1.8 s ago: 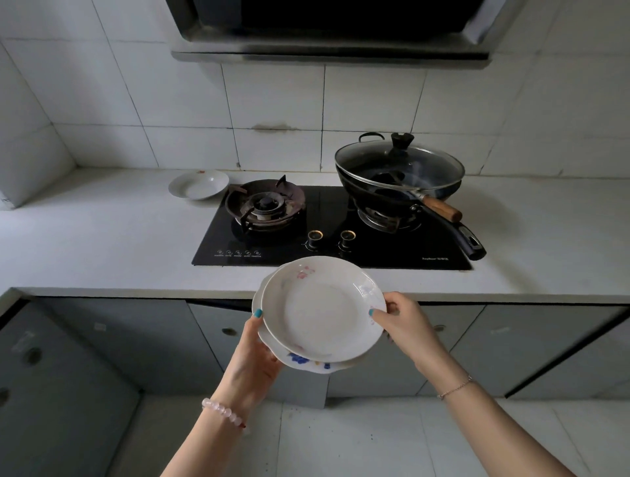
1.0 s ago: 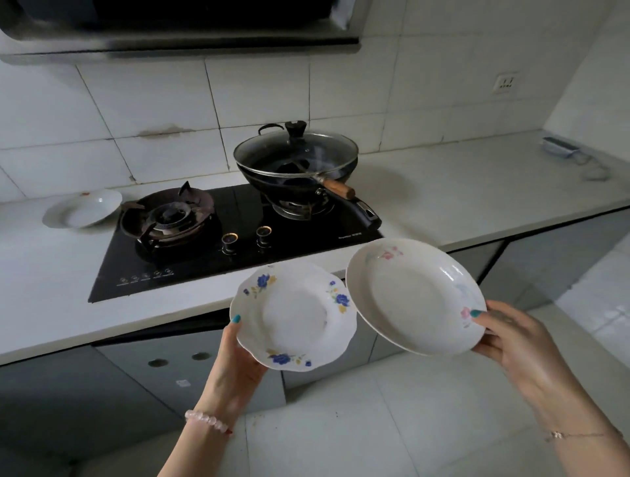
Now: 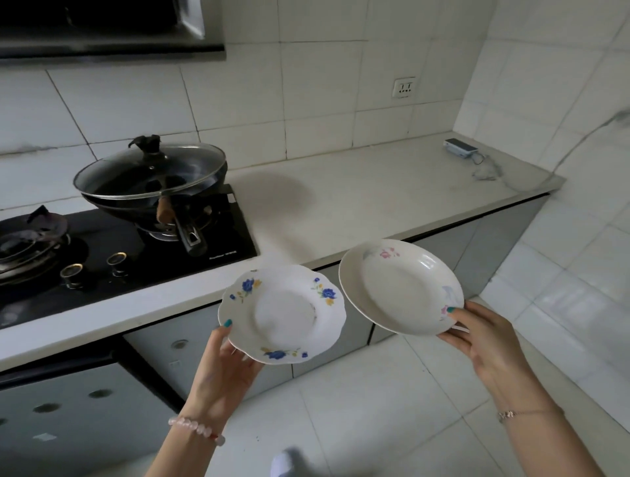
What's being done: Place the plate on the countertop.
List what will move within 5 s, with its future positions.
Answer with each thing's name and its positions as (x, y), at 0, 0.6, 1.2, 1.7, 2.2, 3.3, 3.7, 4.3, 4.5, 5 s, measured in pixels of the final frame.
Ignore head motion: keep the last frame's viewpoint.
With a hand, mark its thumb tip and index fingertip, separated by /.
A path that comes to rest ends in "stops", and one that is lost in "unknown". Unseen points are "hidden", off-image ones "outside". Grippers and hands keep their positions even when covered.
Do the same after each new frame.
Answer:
white dish with pink flowers: (401, 287) (366, 206) (337, 186) (334, 174) (327, 168) (312, 167) (311, 163) stops
scalloped plate with blue flowers: (282, 314) (293, 237) (278, 222) (274, 198) (267, 178) (264, 172) (263, 174) (266, 167) stops
left hand: (236, 324)/(260, 321) (263, 226)/(277, 230) (255, 212)/(265, 213) (262, 191)/(265, 192) (264, 176)/(265, 171) (263, 167)/(262, 170) (260, 177)/(263, 171) (254, 168)/(266, 168) (253, 171)/(261, 175) (269, 143)/(271, 138)
right hand: (445, 310)/(441, 300) (395, 213)/(394, 210) (359, 190)/(358, 186) (353, 174)/(352, 174) (344, 165)/(342, 165) (326, 165)/(326, 166) (325, 161)/(323, 161) (327, 158)/(323, 159) (333, 156)/(329, 158) (334, 128)/(329, 123)

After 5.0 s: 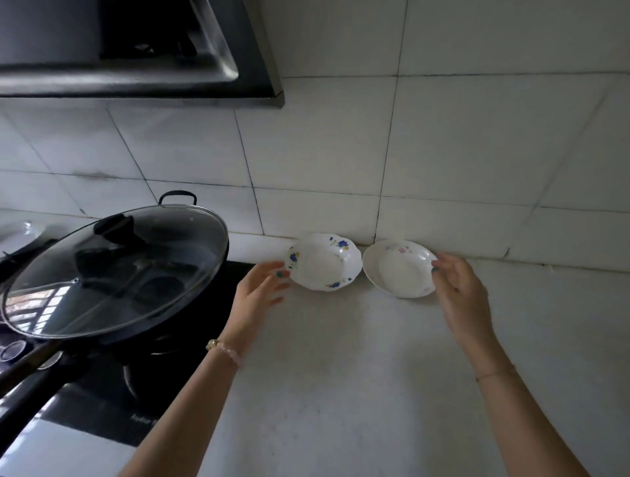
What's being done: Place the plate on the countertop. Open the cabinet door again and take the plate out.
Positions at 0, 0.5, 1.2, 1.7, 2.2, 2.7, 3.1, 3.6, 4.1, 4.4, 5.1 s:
left hand: (278, 273)/(286, 265) (292, 309)/(276, 270) (192, 424)/(174, 364) outside unknown
right hand: (435, 271)/(432, 254) (405, 310)/(427, 274) (338, 366)/(365, 302) outside unknown

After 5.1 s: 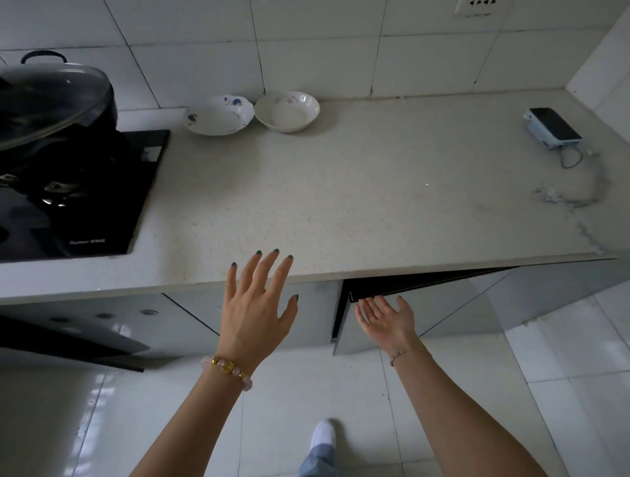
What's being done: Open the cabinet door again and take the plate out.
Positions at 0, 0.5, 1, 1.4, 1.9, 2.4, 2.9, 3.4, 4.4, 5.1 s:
grey cabinet door with black frame: (418, 310) (428, 330) (459, 364) (519, 382) (527, 388) (531, 410) stops
round plate with multicolored flowers: hidden (408, 269) (408, 269) (408, 269) (408, 269) (408, 269) (408, 269) (408, 269) (404, 259) (398, 289)
left hand: (293, 296)/(284, 259) (308, 328)/(296, 283) (390, 381)/(378, 329) (483, 404)/(482, 349) (505, 395)/(499, 341) (499, 384)/(501, 333) (484, 395)/(483, 346) (427, 340)/(421, 310) (394, 273)/(399, 273) (387, 313)/(388, 308)
right hand: (393, 295)/(371, 295) (432, 358)/(403, 356) (527, 424)/(500, 436) outside outside (594, 379)/(625, 334) (578, 376)/(608, 333) (472, 326)/(491, 300) (437, 326)/(446, 308) (448, 329)/(457, 309)

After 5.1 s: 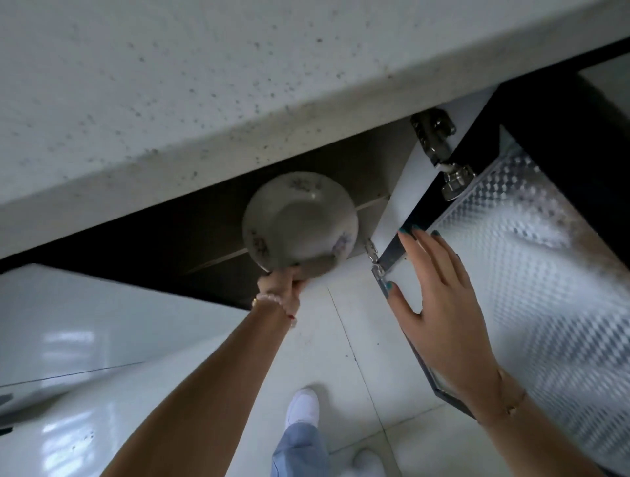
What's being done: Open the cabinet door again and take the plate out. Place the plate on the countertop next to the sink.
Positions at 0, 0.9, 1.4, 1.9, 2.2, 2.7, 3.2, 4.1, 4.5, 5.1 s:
grey cabinet door with black frame: (532, 285) (532, 285) (532, 285) (536, 339) (513, 321) (449, 404) (273, 406) stops
left hand: (299, 269)/(300, 258) outside unknown
right hand: (391, 283)/(403, 236) outside/(616, 312) unknown

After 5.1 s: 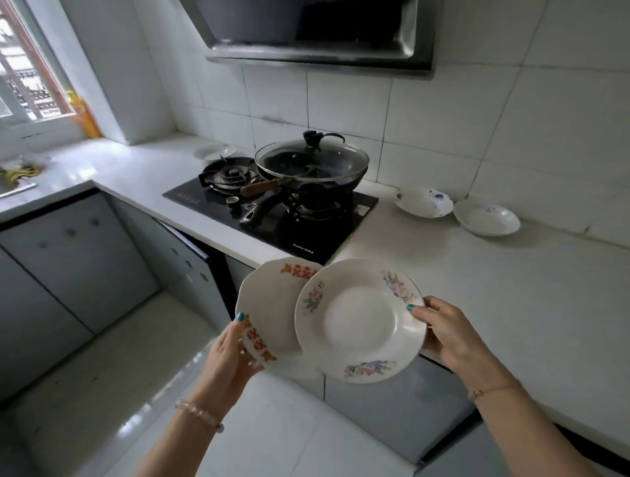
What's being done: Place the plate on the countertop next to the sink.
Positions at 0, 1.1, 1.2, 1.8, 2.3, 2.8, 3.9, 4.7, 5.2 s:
round plate with multicolored flowers: (360, 321) (268, 296) (237, 295) (99, 271) (74, 217) (61, 185) outside outside outside
scalloped plate with red pattern: (276, 317) (133, 309) (103, 304) outside outside outside outside outside outside
left hand: (246, 318)/(264, 322) (77, 338)/(96, 334) (44, 332)/(66, 327) outside outside outside outside outside outside
right hand: (406, 312)/(403, 309) (317, 293)/(312, 291) (288, 290)/(282, 288) (160, 274)/(155, 270) (125, 223)/(121, 221) (107, 191)/(102, 187) outside outside outside

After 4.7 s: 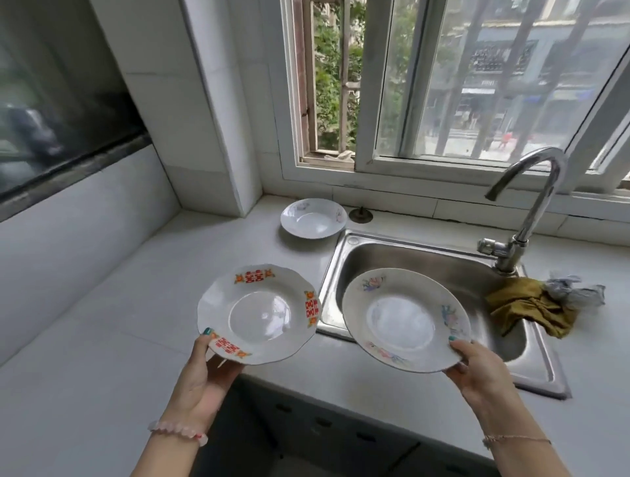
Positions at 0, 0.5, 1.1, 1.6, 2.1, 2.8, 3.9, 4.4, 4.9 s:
round plate with multicolored flowers: (406, 320) (362, 294) (303, 275) (304, 273) (306, 273) (301, 275) (301, 275) hidden hidden
scalloped plate with red pattern: (258, 314) (229, 313) (181, 283) (187, 279) (201, 278) (227, 254) (462, 342) outside hidden
left hand: (216, 332)/(225, 322) (190, 332)/(201, 324) (145, 298)/(158, 291) (152, 293)/(160, 285) (167, 290)/(177, 289) (187, 266)/(200, 264) (406, 310)/(417, 319) outside outside
right hand: (448, 344)/(444, 339) (398, 310)/(394, 302) (332, 293)/(330, 288) (332, 290)/(333, 285) (336, 290)/(335, 284) (308, 246)/(310, 242) (511, 398)/(506, 379) outside unknown

